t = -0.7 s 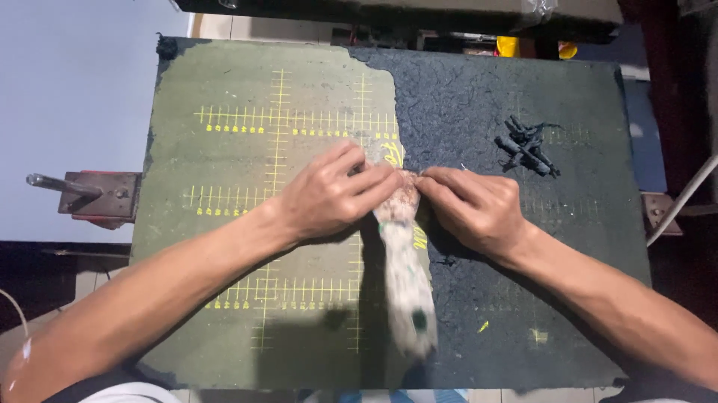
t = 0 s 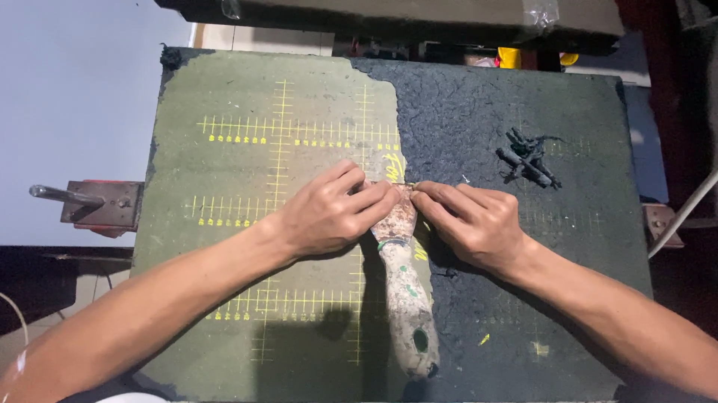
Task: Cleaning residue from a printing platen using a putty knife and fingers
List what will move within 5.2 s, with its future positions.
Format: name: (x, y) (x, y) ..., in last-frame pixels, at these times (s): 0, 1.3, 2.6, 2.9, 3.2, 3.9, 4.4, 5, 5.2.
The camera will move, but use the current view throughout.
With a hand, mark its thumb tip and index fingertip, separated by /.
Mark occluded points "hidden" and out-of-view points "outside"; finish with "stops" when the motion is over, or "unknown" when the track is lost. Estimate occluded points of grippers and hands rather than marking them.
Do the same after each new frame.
left hand: (381, 198)/(390, 197) (390, 185)/(396, 181) (388, 199)/(397, 202) (394, 197)/(401, 200) (393, 199)/(403, 194) (380, 195)/(388, 192) (378, 198)/(384, 195) (380, 195)/(388, 191) (379, 189)/(389, 187)
right hand: (427, 203)/(419, 201) (428, 190)/(419, 190) (446, 168)/(433, 164) (445, 170)/(433, 165) (443, 184)/(433, 172) (425, 201)/(419, 200) (424, 201)/(417, 201) (422, 198)/(415, 197) (426, 194)/(419, 195)

